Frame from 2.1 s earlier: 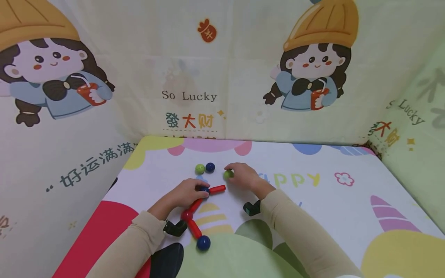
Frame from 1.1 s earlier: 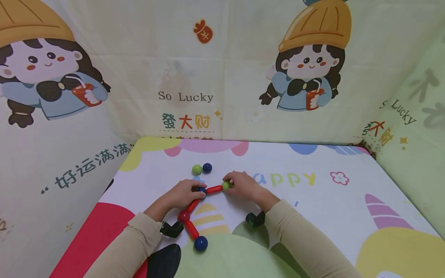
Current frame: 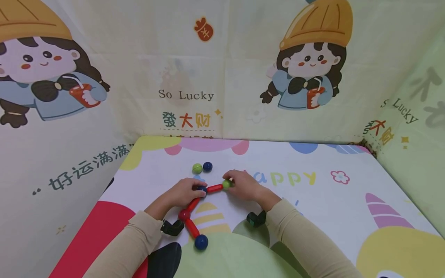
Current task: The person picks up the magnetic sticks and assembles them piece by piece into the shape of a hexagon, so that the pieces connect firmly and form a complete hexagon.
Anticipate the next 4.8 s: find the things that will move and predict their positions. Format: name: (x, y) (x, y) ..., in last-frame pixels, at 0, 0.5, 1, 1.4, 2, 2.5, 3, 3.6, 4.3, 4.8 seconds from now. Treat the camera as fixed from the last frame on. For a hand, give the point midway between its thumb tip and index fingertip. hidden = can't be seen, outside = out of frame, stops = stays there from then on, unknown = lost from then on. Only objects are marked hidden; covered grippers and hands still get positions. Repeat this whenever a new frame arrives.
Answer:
magnetic stick and ball chain: (193, 206) (192, 206) (192, 206) (192, 206) (192, 206) (189, 207) (184, 210) stops
green magnetic ball: (227, 185) (226, 185) (226, 186) (227, 186) (228, 187) (224, 185) (215, 184) (215, 185) (216, 190) (216, 193)
light green magnetic stick: hidden hidden hidden hidden hidden (269, 199) (266, 198) (262, 196) (243, 191) (232, 191)
left hand: (205, 192) (205, 192) (205, 192) (205, 192) (205, 193) (201, 194) (195, 196) (204, 193) (204, 195) (204, 197)
right hand: (224, 185) (224, 185) (224, 187) (223, 189) (240, 183) (267, 195) (268, 199) (263, 197) (245, 192) (233, 192)

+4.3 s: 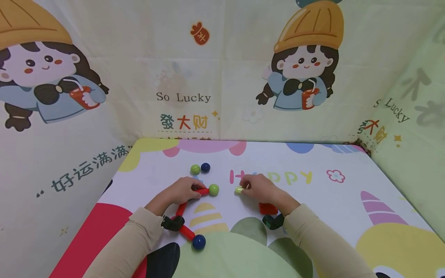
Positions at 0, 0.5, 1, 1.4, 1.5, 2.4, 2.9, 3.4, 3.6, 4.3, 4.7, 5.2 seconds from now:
magnetic stick and ball chain: (181, 210) (180, 210) (180, 211) (181, 210) (181, 210) (180, 214) (182, 221) (183, 215) (183, 215) (178, 213) (178, 213) (175, 208)
green magnetic ball: (213, 190) (214, 192) (214, 192) (214, 192) (214, 192) (209, 189) (209, 193) (210, 191) (210, 190) (203, 186) (201, 185) (196, 185)
light green magnetic stick: (240, 190) (230, 190) (224, 192) (224, 192) (224, 192) (221, 186) (221, 187) (221, 187) (221, 187) (213, 183) (212, 183) (208, 184)
left hand: (202, 195) (202, 196) (202, 197) (199, 196) (199, 196) (193, 198) (195, 202) (212, 194) (212, 194) (206, 190) (205, 188) (200, 188)
right hand: (242, 192) (230, 191) (224, 193) (224, 193) (224, 192) (229, 189) (229, 189) (230, 188) (231, 187) (228, 188) (227, 188) (223, 182)

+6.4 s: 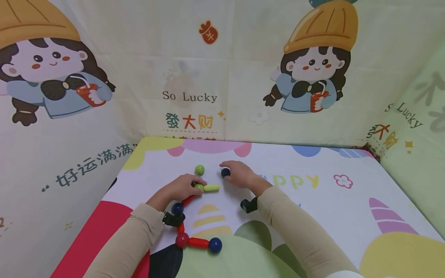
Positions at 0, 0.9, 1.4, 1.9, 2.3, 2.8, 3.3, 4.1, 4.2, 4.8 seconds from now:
dark blue magnetic ball: (225, 172) (238, 188) (229, 189) (225, 189) stops
right hand: (223, 173) (237, 190) (228, 191) (223, 192) (223, 191) (233, 190) (259, 197) (272, 208) (272, 209) (271, 204)

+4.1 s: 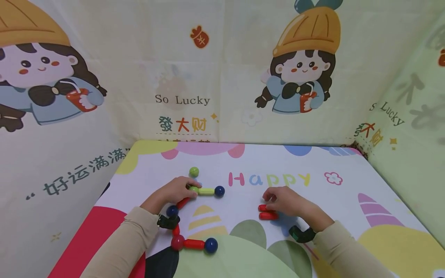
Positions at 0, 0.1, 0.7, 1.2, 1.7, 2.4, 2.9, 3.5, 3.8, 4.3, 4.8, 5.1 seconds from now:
magnetic stick and ball chain: (172, 212) (172, 212) (173, 212) (173, 212) (173, 213) (173, 213) (173, 213) (176, 220) (176, 220) (177, 217) (171, 216) (170, 215)
green magnetic ball: (194, 190) (194, 190) (194, 190) (194, 191) (194, 191) (194, 191) (194, 191) (188, 201) (188, 202) (183, 204) (179, 205) (176, 206)
light green magnetic stick: (207, 191) (207, 191) (206, 192) (207, 192) (207, 192) (207, 192) (207, 192) (201, 199) (200, 200) (202, 198) (194, 198) (192, 198)
dark blue magnetic ball: (219, 191) (219, 191) (220, 192) (220, 192) (220, 192) (220, 192) (220, 192) (213, 195) (213, 196) (212, 196) (203, 195) (200, 194)
red magnetic stick: (265, 208) (265, 207) (263, 200) (253, 194) (239, 191) (230, 191) (230, 191) (226, 191) (224, 192) (224, 193) (216, 190) (213, 191)
left hand: (198, 193) (198, 194) (198, 194) (198, 194) (198, 194) (198, 194) (198, 195) (191, 205) (192, 205) (202, 202) (193, 202) (191, 201)
right hand: (266, 207) (265, 207) (264, 203) (253, 197) (239, 194) (231, 193) (232, 192) (231, 192) (229, 192) (228, 193) (219, 185) (203, 177)

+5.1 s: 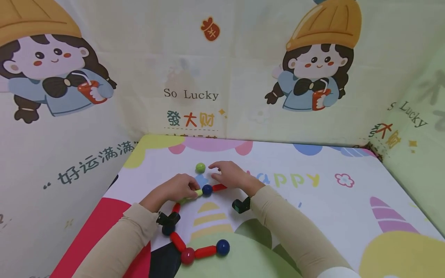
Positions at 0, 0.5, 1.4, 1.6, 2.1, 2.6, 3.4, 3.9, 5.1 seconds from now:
green magnetic ball: (200, 168) (200, 168) (222, 170) (225, 173) (231, 180) (234, 185) (233, 191) stops
left hand: (197, 197) (196, 197) (197, 197) (196, 197) (196, 196) (196, 196) (199, 193) (208, 193) (208, 193)
right hand: (209, 173) (205, 169) (217, 172) (223, 175) (229, 182) (232, 188) (231, 193) (231, 194) (244, 196)

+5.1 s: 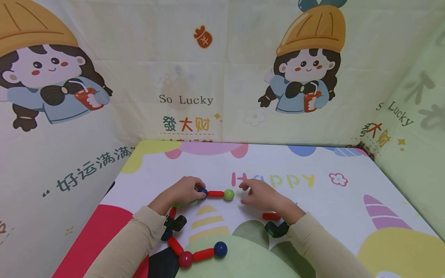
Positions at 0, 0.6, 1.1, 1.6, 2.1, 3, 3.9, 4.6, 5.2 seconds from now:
green magnetic ball: (229, 195) (228, 197) (227, 199) (226, 203) (226, 204) (225, 205) (226, 201) stops
red magnetic stick: (271, 216) (268, 217) (267, 216) (251, 208) (238, 210) (234, 212) (231, 212) (230, 213) (229, 210)
left hand: (204, 195) (204, 194) (204, 194) (203, 194) (203, 194) (202, 194) (204, 248) (211, 249) (217, 237)
right hand: (240, 197) (263, 212) (267, 219) (252, 213) (238, 213) (234, 215) (231, 208) (229, 209) (229, 204)

